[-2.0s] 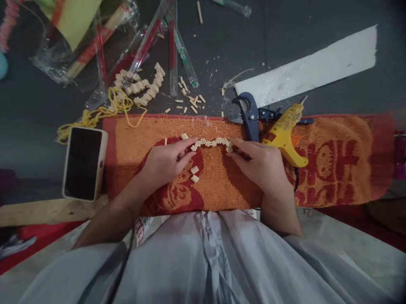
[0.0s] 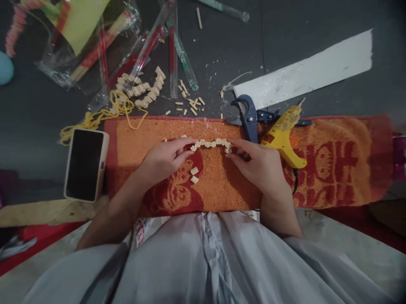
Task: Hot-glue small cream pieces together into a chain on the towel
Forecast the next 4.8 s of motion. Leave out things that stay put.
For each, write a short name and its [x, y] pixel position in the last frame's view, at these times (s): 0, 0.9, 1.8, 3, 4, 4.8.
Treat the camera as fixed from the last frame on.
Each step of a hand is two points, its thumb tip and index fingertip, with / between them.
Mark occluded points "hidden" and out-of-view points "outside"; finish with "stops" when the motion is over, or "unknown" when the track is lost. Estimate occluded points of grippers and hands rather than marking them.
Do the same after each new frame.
small cream stick bundle piece: [194, 171] [194, 171] [194, 171] [195, 171] [197, 166] [197, 161]
left hand: [190, 152]/[197, 142] [189, 151]/[196, 143] [189, 152]/[196, 143] [187, 173]/[199, 169] [197, 169]/[197, 162] [191, 162]/[196, 157]
right hand: [230, 154]/[227, 143] [231, 153]/[226, 144] [230, 153]/[226, 144] [231, 156]/[230, 145] [198, 172]/[195, 165] [197, 165]/[195, 164]

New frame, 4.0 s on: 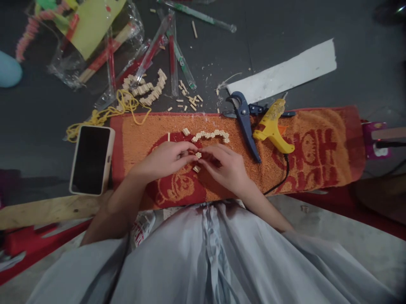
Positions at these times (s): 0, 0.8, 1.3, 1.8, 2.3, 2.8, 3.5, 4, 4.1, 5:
small cream stick bundle piece: [199, 155] [198, 151] [199, 153] [197, 155] [199, 153] [197, 151] [195, 147] stops
left hand: [198, 157]/[198, 153] [192, 152]/[197, 149] [192, 154]/[198, 152] [193, 159]/[190, 161] [188, 157]/[179, 166] [191, 151]/[192, 149] [189, 149]/[190, 148] stops
right hand: [200, 160]/[196, 154] [198, 154]/[197, 153] [198, 157]/[197, 155] [198, 158]/[198, 157] [198, 156]/[198, 154] [200, 154]/[195, 150] [205, 155]/[196, 154] [206, 158]/[204, 161] stops

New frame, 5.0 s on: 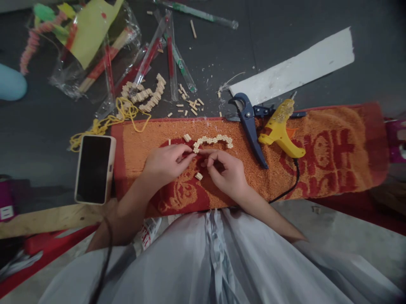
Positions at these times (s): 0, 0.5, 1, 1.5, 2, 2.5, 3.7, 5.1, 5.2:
small cream stick bundle piece: [196, 150] [196, 150] [196, 150] [196, 150] [196, 150] [196, 150] [191, 156] [203, 158] [203, 158]
left hand: [193, 154]/[190, 154] [192, 155]/[189, 154] [192, 155]/[189, 154] [192, 155]/[190, 154] [192, 155]/[190, 154] [193, 155]/[190, 154] [191, 162]/[186, 163] [205, 161]/[200, 161] [205, 161]/[201, 161]
right hand: [209, 164]/[209, 169] [209, 165]/[208, 170] [209, 165]/[208, 170] [209, 165]/[208, 169] [209, 165]/[207, 169] [209, 164]/[206, 168] [213, 161]/[206, 164] [205, 164]/[203, 161] [205, 165]/[203, 161]

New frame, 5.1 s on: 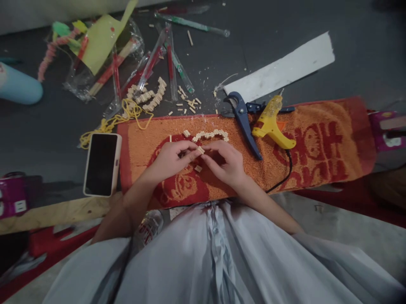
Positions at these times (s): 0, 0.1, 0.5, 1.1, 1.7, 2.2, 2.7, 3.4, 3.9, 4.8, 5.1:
yellow hot glue gun: [270, 122] [270, 122] [270, 122] [269, 117] [269, 119] [308, 107] [249, 145] [246, 154] [247, 155] [249, 155] [246, 154]
small cream stick bundle piece: [201, 150] [201, 150] [204, 153] [203, 151] [202, 151] [201, 149] [194, 141] [198, 151] stops
left hand: [203, 152]/[199, 154] [203, 152]/[199, 154] [202, 155]/[206, 153] [202, 154]/[201, 152] [201, 154]/[199, 153] [200, 152]/[199, 150] [195, 144]/[193, 141] [199, 157]/[197, 149] stops
right hand: [202, 155]/[201, 152] [203, 156]/[201, 152] [205, 158]/[203, 154] [262, 135]/[259, 129] [264, 134]/[271, 120] [296, 122]/[280, 121] [244, 158]/[239, 160] [243, 169]/[237, 171] [244, 170]/[243, 177] stops

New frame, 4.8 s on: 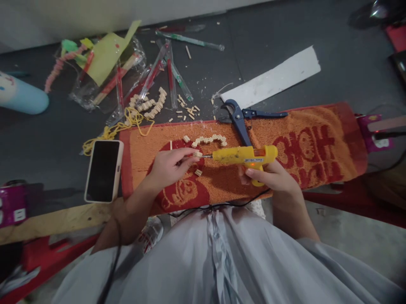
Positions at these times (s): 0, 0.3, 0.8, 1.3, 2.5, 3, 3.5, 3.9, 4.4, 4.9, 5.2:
yellow hot glue gun: [247, 158] [244, 157] [244, 156] [245, 157] [245, 158] [246, 156] [260, 150] [274, 125] [264, 121] stops
small cream stick bundle piece: [199, 155] [198, 156] [197, 156] [198, 155] [199, 155] [199, 154] [198, 152] [199, 155] [193, 153] stops
left hand: [199, 159]/[197, 153] [200, 161]/[198, 154] [199, 160]/[198, 153] [199, 161]/[199, 153] [200, 159]/[199, 152] [198, 155]/[199, 153] [199, 154]/[197, 153] [200, 157]/[196, 155] [194, 155]/[190, 156] stops
right hand: [245, 172]/[245, 179] [242, 172]/[242, 179] [242, 171]/[242, 179] [243, 172]/[246, 180] [243, 171]/[245, 178] [244, 170]/[244, 177] [251, 164]/[245, 163] [268, 140]/[273, 126] [264, 133]/[269, 115] [209, 143]/[197, 138] [209, 141]/[194, 140]

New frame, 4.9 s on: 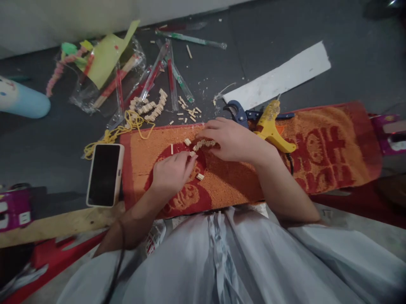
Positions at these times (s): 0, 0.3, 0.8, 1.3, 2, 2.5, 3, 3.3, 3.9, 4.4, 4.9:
curved chain of cream pieces: [208, 144] [207, 144] [207, 144] [204, 145] [200, 147] [200, 148] [199, 149] [198, 146] stops
right hand: [211, 146]/[198, 141] [210, 144]/[196, 143] [208, 144]/[197, 144] [205, 144]/[197, 145] [203, 146]/[197, 147] [200, 147]/[194, 147] [198, 148]/[195, 150] [199, 146]/[195, 149] stops

